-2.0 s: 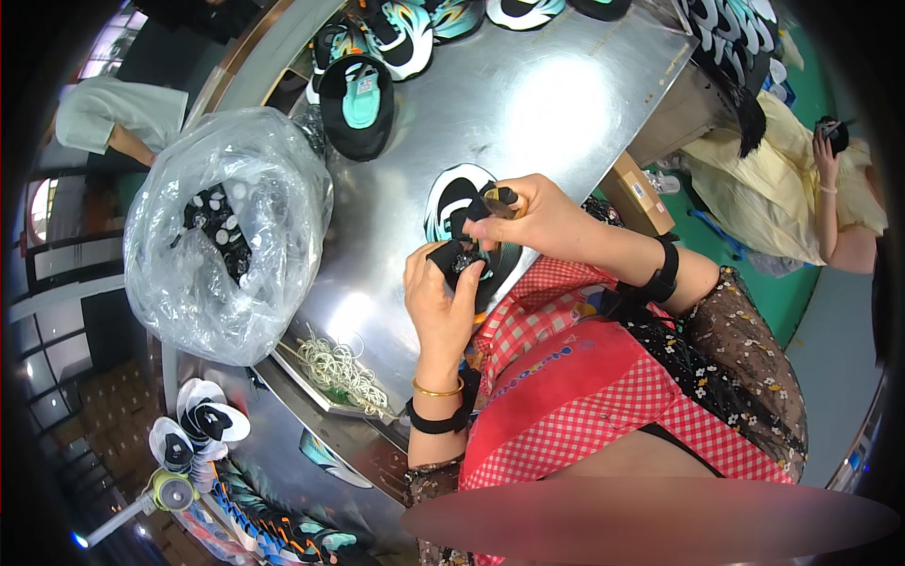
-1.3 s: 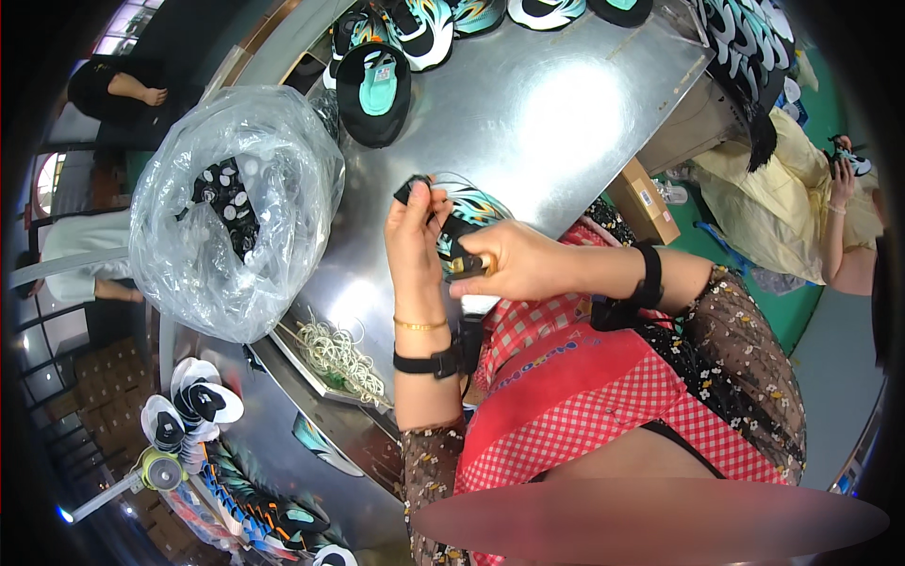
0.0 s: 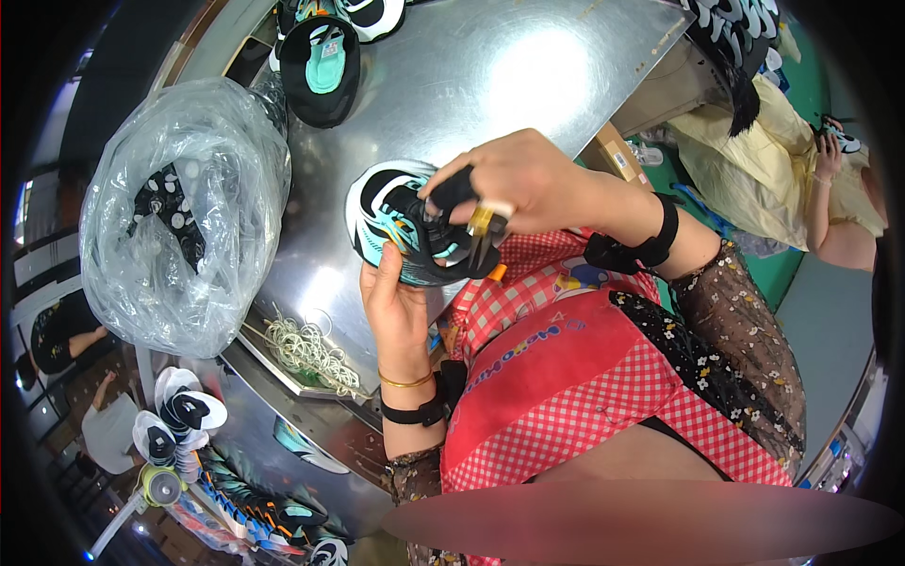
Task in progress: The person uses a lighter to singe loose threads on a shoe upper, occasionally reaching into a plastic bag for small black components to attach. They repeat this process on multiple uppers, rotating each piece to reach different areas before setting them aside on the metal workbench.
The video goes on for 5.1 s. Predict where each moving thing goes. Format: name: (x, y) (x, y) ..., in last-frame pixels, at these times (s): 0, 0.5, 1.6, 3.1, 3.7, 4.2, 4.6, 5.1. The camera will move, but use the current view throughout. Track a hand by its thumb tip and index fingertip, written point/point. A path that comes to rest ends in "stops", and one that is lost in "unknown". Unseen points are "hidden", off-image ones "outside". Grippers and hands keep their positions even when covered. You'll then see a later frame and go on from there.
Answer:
black, white and teal shoe upper: (417, 222) (446, 203) (259, 424) stops
black, white and teal shoe upper: (320, 71) (320, 71) (314, 69) (424, 183) (417, 185) (414, 174) (398, 193) (406, 194)
gold-handled thread snips: (484, 229) (494, 204) hidden hidden hidden (388, 253) (398, 213) (418, 215)
small round black lace dial: hidden hidden hidden hidden hidden (304, 258) (324, 247) (338, 228)
left hand: (384, 245)/(391, 219) (387, 231)/(391, 199) (258, 347)/(239, 329) (177, 210)/(159, 212) (179, 229)/(162, 221) (295, 268)/(282, 253) (319, 255)/(302, 230) (332, 238)/(323, 214)
right hand: (464, 215)/(472, 199) (480, 217)/(468, 187) (374, 73)/(364, 65) (441, 248)/(432, 232) (425, 248)/(422, 237) (403, 240)/(405, 225) (406, 218)/(405, 203) (399, 221)/(413, 207)

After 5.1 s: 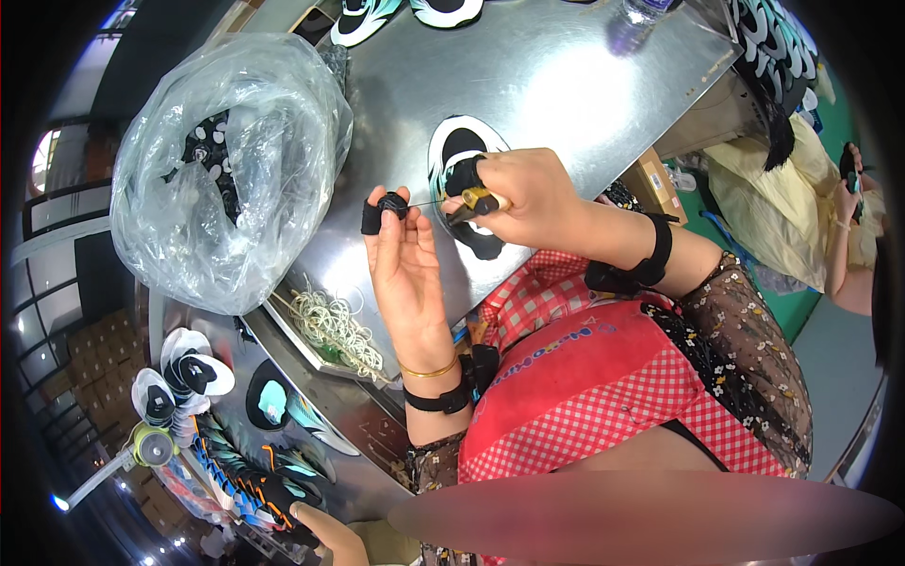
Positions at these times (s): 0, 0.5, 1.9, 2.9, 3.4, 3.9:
black, white and teal shoe upper: (470, 181) (471, 175) (481, 195) (480, 192) (503, 190) (513, 214)
gold-handled thread snips: (478, 204) (475, 236) (520, 147) (507, 212) (483, 197) (488, 147)
small round black lace dial: (393, 207) (401, 201) (494, 202) (454, 196) (444, 201) hidden
left hand: (387, 215)/(379, 191) (391, 208)/(395, 190) (488, 207)/(464, 165) (462, 200)/(438, 162) (449, 212)/(429, 176) (470, 212)/(429, 179)
right hand: (458, 207)/(473, 195) (479, 232)/(494, 212) (489, 168)/(492, 164) (505, 208)/(531, 194) (474, 222)/(502, 192) (470, 179)/(490, 173)

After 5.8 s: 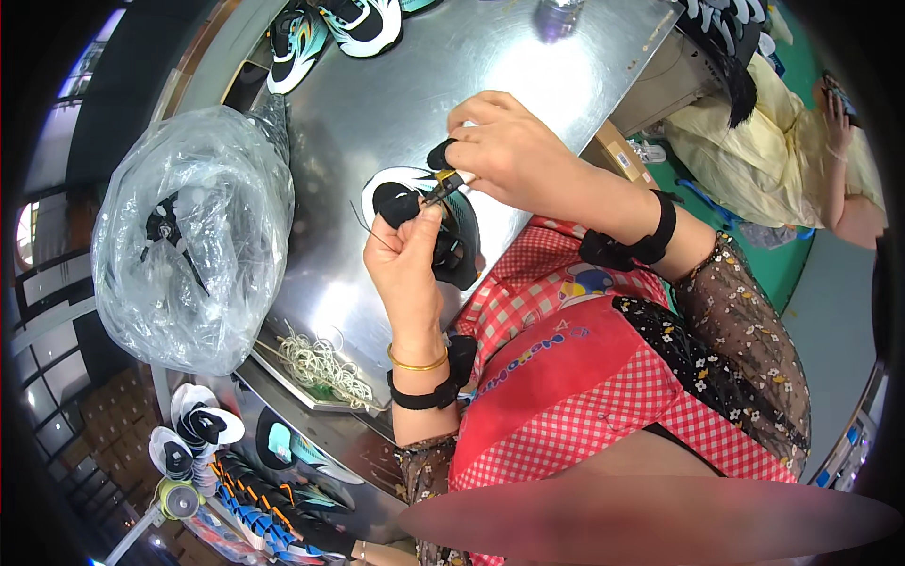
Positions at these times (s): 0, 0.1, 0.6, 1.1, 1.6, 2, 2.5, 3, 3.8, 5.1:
black, white and teal shoe upper: (428, 224) (427, 224) (437, 235) (434, 239) (436, 234) (443, 234) (443, 238) (442, 247) (442, 245) (440, 239)
gold-handled thread snips: (447, 184) (449, 183) (455, 150) (486, 176) (466, 174) (455, 190) (456, 160) (481, 143) (434, 170) (449, 216)
left hand: (430, 205)/(426, 201) (428, 205)/(429, 201) (399, 202)/(413, 194) (410, 200)/(406, 197) (413, 197)/(411, 191) (430, 203)/(424, 197) (430, 202)/(437, 199) (377, 190)/(400, 174) (401, 200)/(441, 213) (425, 228)/(437, 276)
right hand: (469, 177)/(470, 163) (468, 175)/(466, 161) (442, 176)/(460, 161) (474, 159)/(480, 151) (442, 201)/(440, 192) (476, 181)/(472, 175) (473, 155)/(469, 146) (476, 132)/(477, 125) (433, 166)/(442, 149) (447, 201)/(474, 197)

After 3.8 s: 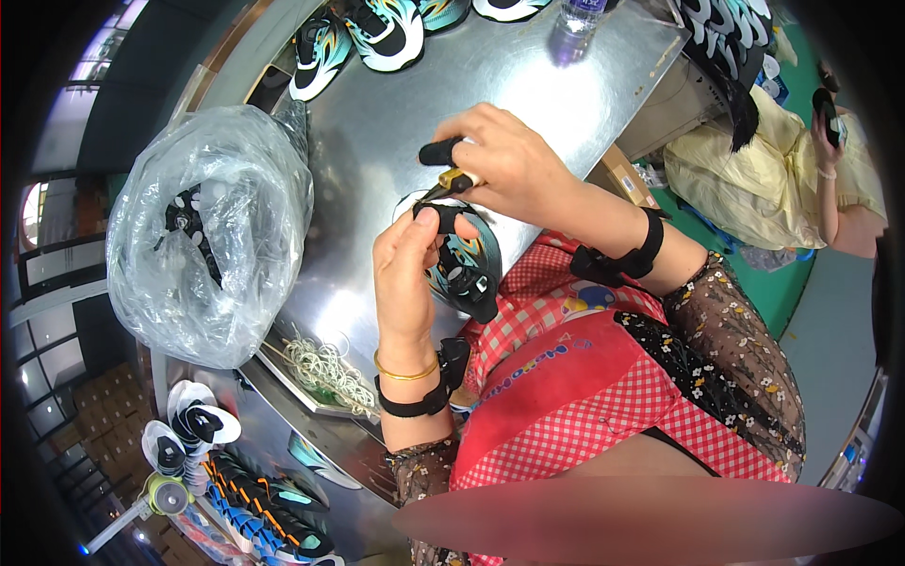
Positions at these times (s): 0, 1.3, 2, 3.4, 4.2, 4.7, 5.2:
black, white and teal shoe upper: (455, 255) (453, 249) (458, 266) (459, 237) (473, 227) (463, 234) (364, 280)
gold-handled thread snips: (451, 184) (463, 228) (484, 239) (479, 213) (502, 185) (490, 212) (446, 316)
small round black lace dial: hidden hidden (450, 231) (398, 214) hidden hidden hidden
left hand: (420, 209)/(456, 224) (441, 237)/(450, 284) (426, 212)/(458, 208) (403, 214)/(403, 214) (479, 257)/(476, 247) (458, 257)/(448, 246) (373, 335)/(336, 333)
right hand: (451, 180)/(460, 164) (463, 213)/(487, 212) (473, 283)/(461, 273) (463, 233)/(472, 211) (477, 207)/(478, 193) (468, 240)/(489, 223) (438, 311)/(448, 284)

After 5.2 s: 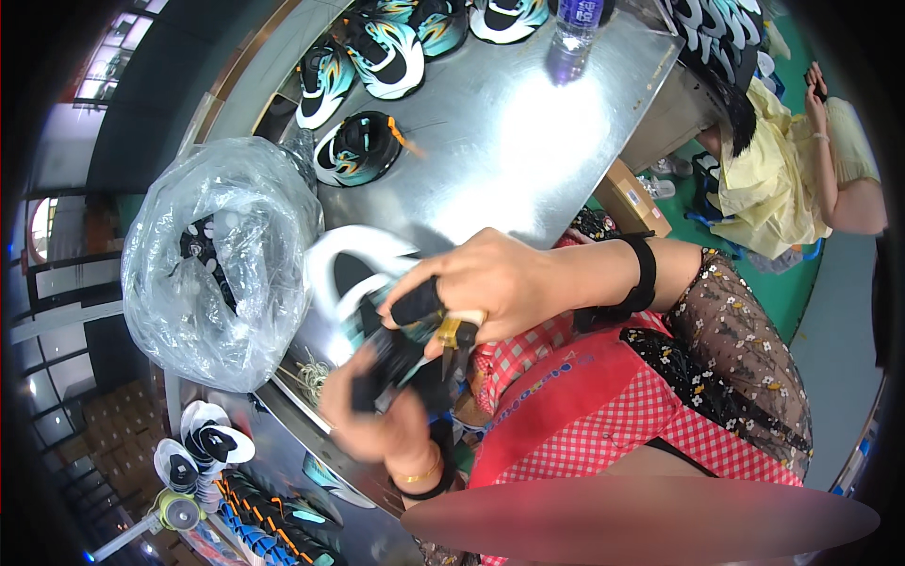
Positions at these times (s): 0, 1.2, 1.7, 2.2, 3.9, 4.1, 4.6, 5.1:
black, white and teal shoe upper: (375, 304) (246, 426) stops
black, white and teal shoe upper: (358, 149) (397, 257) (399, 264) (402, 259) (420, 258) (423, 257) (472, 259) (465, 255)
gold-handled thread snips: (455, 340) (462, 242) (462, 251) (449, 253) (455, 195) (467, 183) (507, 161) (499, 239)
small round black lace dial: hidden hidden hidden (368, 287) (417, 270) (406, 259) (459, 260) (428, 257)
left hand: (384, 360)/(348, 358) (211, 240)/(203, 234) (219, 238)/(198, 239) (364, 299)/(351, 280) (414, 281)/(369, 266) (414, 267)/(374, 257) (457, 267)/(431, 240) (423, 263)/(414, 239)
right hand: (448, 335)/(456, 308) (430, 264)/(401, 218) (436, 276)/(414, 234) (421, 276)/(431, 260) (441, 246)/(439, 226) (458, 209)/(447, 194) (468, 198)/(468, 192) (480, 264)/(489, 246)

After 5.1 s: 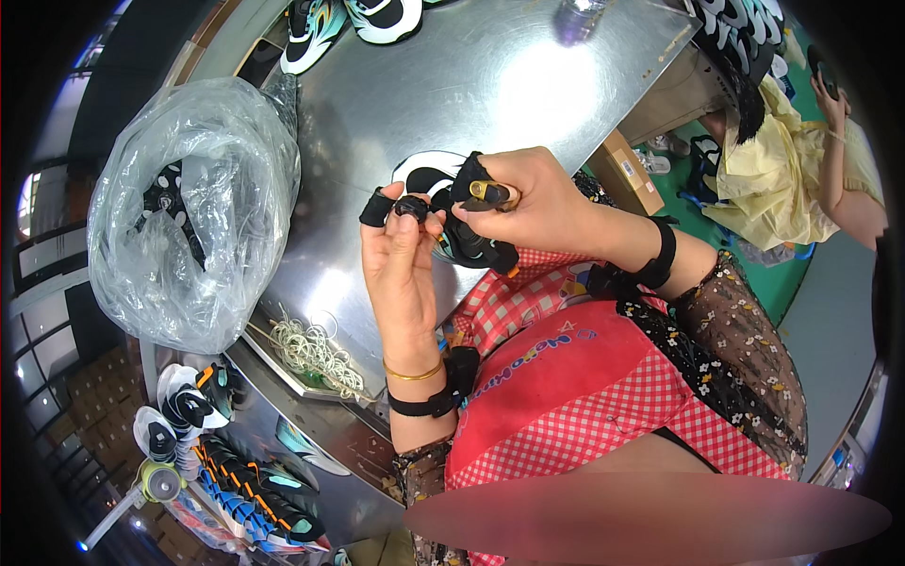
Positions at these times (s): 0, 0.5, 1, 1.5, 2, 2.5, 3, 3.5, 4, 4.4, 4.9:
black, white and teal shoe upper: (452, 209) (446, 205) (448, 206) (447, 210) (450, 209) (454, 206) (454, 208) (455, 209) (465, 217) (471, 230) (479, 250)
gold-handled thread snips: (491, 194) (484, 193) (480, 106) (482, 194) (486, 149) (478, 188) (476, 164) (470, 165) (481, 126) (471, 167) (447, 188)
small round black lace dial: (412, 209) (412, 210) (448, 225) hidden hidden hidden hidden hidden hidden hidden hidden
left hand: (407, 215)/(398, 189) (426, 215)/(400, 186) (453, 232)/(417, 201) (422, 180)/(417, 182) (417, 186)/(419, 183) (432, 186)/(431, 188) (429, 184)/(428, 186) (436, 183)/(435, 185) (451, 197)/(464, 204) (447, 184)/(442, 177) (446, 181)/(442, 174)
right hand: (468, 219)/(479, 200) (458, 212)/(467, 192) (442, 142)/(445, 144) (449, 174)/(467, 160) (450, 185)/(451, 172) (488, 176)/(496, 164) (492, 162)/(495, 147) (487, 166)/(487, 156) (489, 119)/(490, 114) (447, 181)/(456, 169) (441, 187)/(452, 174)

